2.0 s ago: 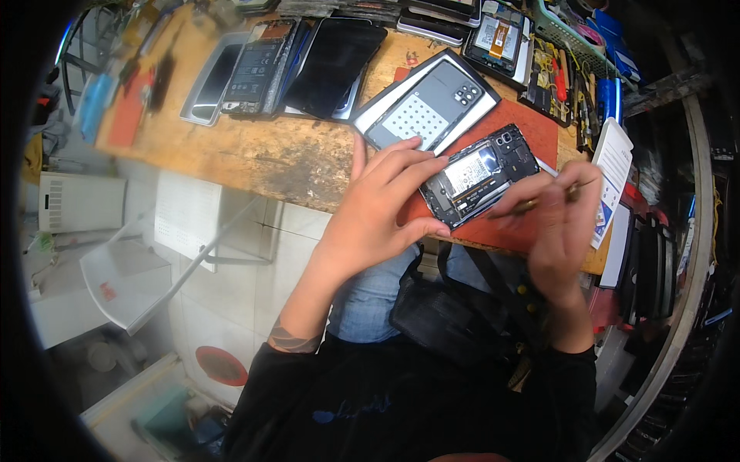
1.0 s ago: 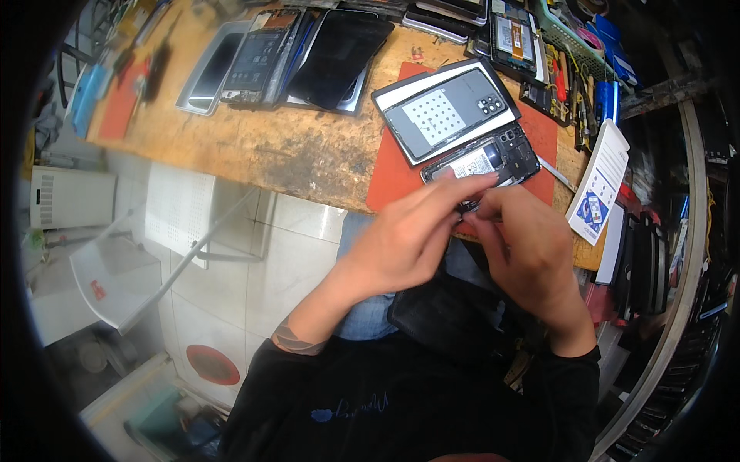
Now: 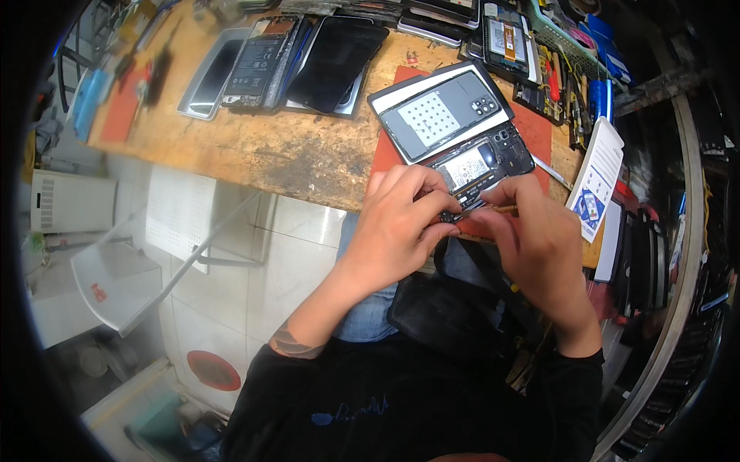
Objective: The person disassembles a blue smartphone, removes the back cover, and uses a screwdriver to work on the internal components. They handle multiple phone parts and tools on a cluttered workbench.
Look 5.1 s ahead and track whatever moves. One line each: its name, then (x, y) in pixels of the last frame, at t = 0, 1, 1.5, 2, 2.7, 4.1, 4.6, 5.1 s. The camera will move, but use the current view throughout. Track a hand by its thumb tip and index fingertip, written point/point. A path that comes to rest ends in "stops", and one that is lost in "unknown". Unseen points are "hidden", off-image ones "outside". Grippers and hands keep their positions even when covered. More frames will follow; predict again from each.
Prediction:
thin brass-colored screwdriver: (497, 209) (512, 223) (506, 223) (492, 233) (474, 236) (471, 232) (492, 217) (526, 208)
left hand: (447, 230)/(452, 211) (444, 213)/(448, 206) (410, 137)/(405, 132) (412, 142)/(417, 132) (447, 226)/(473, 193) (440, 230)/(449, 202) (449, 228)/(444, 215) (443, 215)/(446, 209)
right hand: (480, 223)/(495, 192) (504, 216)/(524, 222) (484, 216)/(503, 221) (478, 228)/(485, 223) (470, 240)/(471, 222) (467, 235)/(481, 217) (481, 223)/(494, 209) (517, 201)/(544, 207)

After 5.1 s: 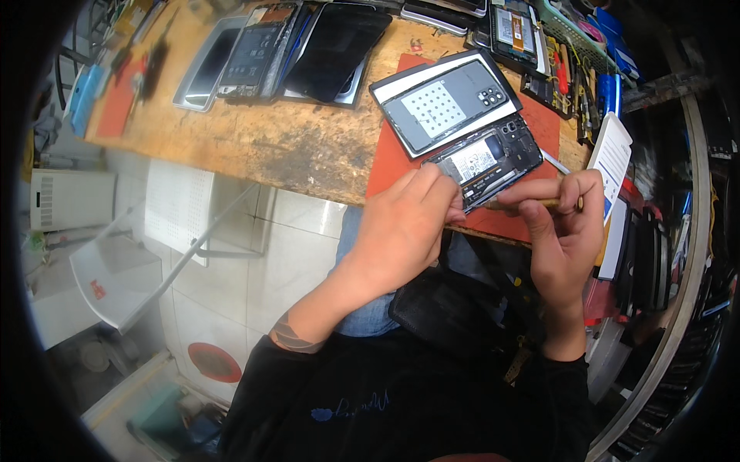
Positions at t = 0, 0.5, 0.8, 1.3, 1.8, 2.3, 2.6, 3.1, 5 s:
thin brass-colored screwdriver: (534, 204) (501, 192) (496, 196) (492, 196) (494, 200) (491, 198) (489, 197) (487, 196) (479, 192)
left hand: (448, 209)/(451, 203) (407, 116)/(403, 112) (412, 112)/(416, 103) (410, 113)/(422, 101) (416, 131)/(428, 122) (455, 206)/(457, 193) (454, 204)/(458, 191) (425, 202)/(439, 191) (448, 208)/(442, 195)
right hand: (525, 198)/(553, 205) (483, 189)/(509, 190) (480, 191)/(504, 197) (469, 192)/(485, 196) (473, 201)/(480, 195) (480, 189)/(499, 196) (480, 197)/(499, 199) (477, 192)/(491, 185) (474, 204)/(489, 181)

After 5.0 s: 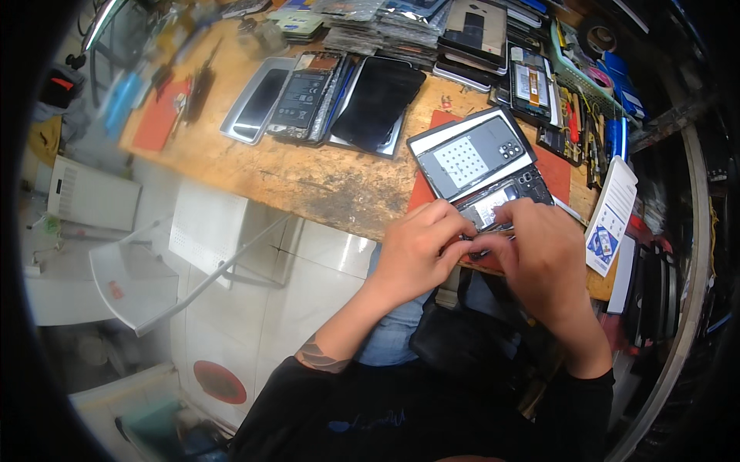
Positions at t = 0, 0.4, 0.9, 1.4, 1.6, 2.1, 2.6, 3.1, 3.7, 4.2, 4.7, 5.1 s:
thin brass-colored screwdriver: (497, 231) (503, 222) (503, 227) (494, 216) (491, 211) (482, 200) hidden hidden hidden hidden hidden hidden
blue-edged phone with black screen: (377, 104) (377, 104) (381, 95) (376, 96) (375, 98) (372, 97) (374, 95) (364, 92) (338, 81) (341, 75) (344, 79) (345, 82)
left hand: (470, 246)/(465, 234) (468, 238)/(463, 230) (390, 116)/(377, 81) (385, 117)/(374, 76) (385, 117)/(367, 74) (391, 102)/(363, 57) (387, 101)/(367, 56) (381, 98)/(360, 49) (334, 56)/(333, 50) (321, 46)/(347, 52) stops
right hand: (493, 242)/(506, 222) (505, 235)/(508, 208) (484, 246)/(505, 217) (470, 231)/(491, 209) (465, 216)/(492, 200) (468, 210)/(492, 190) (471, 216)/(495, 197) (470, 216)/(496, 200) (470, 219)/(497, 206) (470, 225)/(493, 211) (468, 230)/(496, 218) (478, 233)/(495, 225)

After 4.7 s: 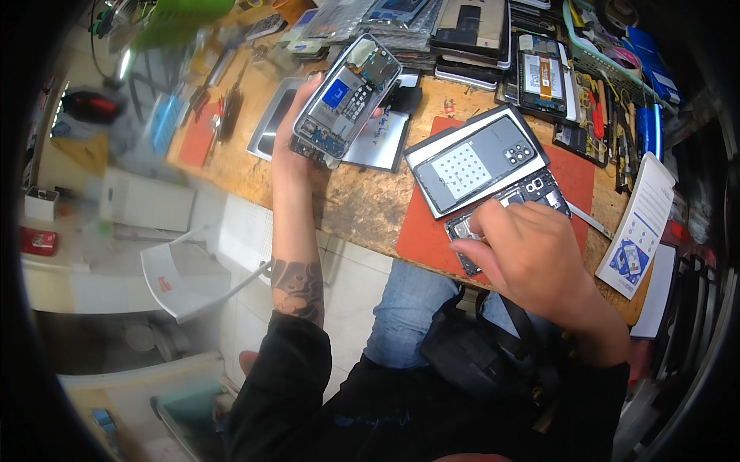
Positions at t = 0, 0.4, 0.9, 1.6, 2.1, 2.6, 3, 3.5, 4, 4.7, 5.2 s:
thin brass-colored screwdriver: hidden hidden hidden hidden hidden hidden hidden hidden (496, 239) (513, 218) (508, 214)
opened phone with exposed battery: (506, 219) (506, 219) (506, 219) (506, 219) (506, 219) (506, 219) (506, 219) (506, 219) (503, 222) (495, 228) (495, 230)
blue-edged phone with black screen: (347, 98) (346, 102) (349, 102) (375, 114) (377, 112) (378, 112) (378, 113) (368, 120) stops
left hand: (311, 74)/(350, 73) (311, 75)/(352, 73) (323, 78)/(352, 74) (393, 120)/(362, 82) (395, 117)/(360, 82) (394, 114)/(358, 83) (393, 115)/(359, 80) (420, 200)/(401, 177) (472, 258)/(462, 248) (450, 246)/(445, 242) (458, 252)/(459, 235)
right hand: (459, 249)/(487, 237) (469, 253)/(485, 246) (480, 266)/(483, 247) (467, 267)/(485, 244) (476, 267)/(484, 259) (483, 270)/(487, 256) (479, 264)/(490, 253) (481, 275)/(487, 259) (496, 241)/(497, 236) (495, 221)/(500, 207) (495, 209)/(499, 204)

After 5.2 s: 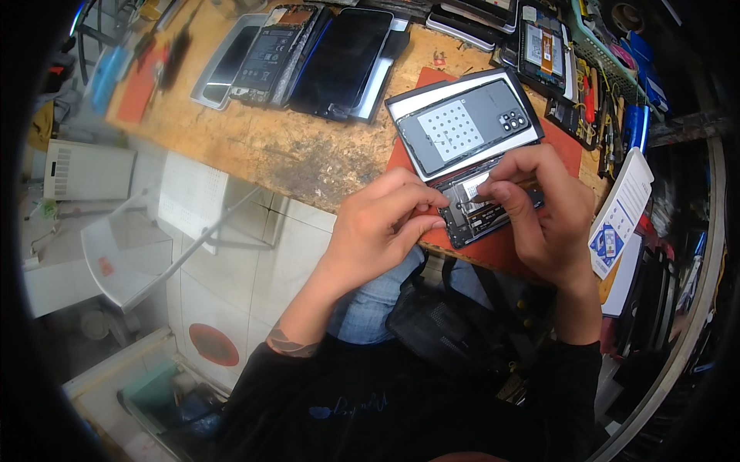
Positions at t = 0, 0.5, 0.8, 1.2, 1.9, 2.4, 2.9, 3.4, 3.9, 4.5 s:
thin brass-colored screwdriver: (509, 186) (503, 197) (499, 203) (485, 207) (506, 201) (513, 210) (500, 223) (466, 213) (484, 206) (505, 195)
left hand: (438, 221)/(442, 202) (437, 219)/(441, 201) (442, 217)/(461, 185) (478, 211)/(491, 168) (462, 215)/(456, 196) (437, 162)/(430, 158) (421, 140)/(440, 117) (442, 243)/(463, 171) (448, 220)/(448, 201) (453, 209)/(444, 199)
right hand: (495, 178)/(500, 174) (485, 197)/(488, 188) (491, 201)/(490, 191) (487, 211)/(485, 189) (501, 207)/(510, 191) (507, 206)/(528, 207) (479, 207)/(490, 212) (461, 217)/(471, 192) (488, 213)/(493, 182) (499, 189)/(516, 179)

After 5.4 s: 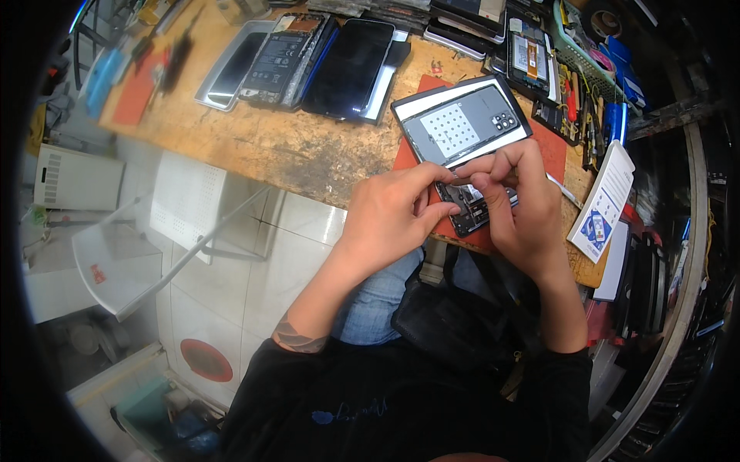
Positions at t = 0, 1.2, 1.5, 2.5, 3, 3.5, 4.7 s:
left hand: (452, 209)/(446, 182) (451, 210)/(449, 183) (442, 207)/(454, 173) (445, 203)/(442, 154) (445, 191)/(444, 179) (440, 187)/(439, 180) (440, 184)/(435, 182)
right hand: (476, 174)/(495, 170) (468, 181)/(482, 180) (461, 178)/(477, 180) (469, 175)/(484, 158) (489, 177)/(493, 155) (493, 157)/(509, 161) (469, 163)/(494, 168)

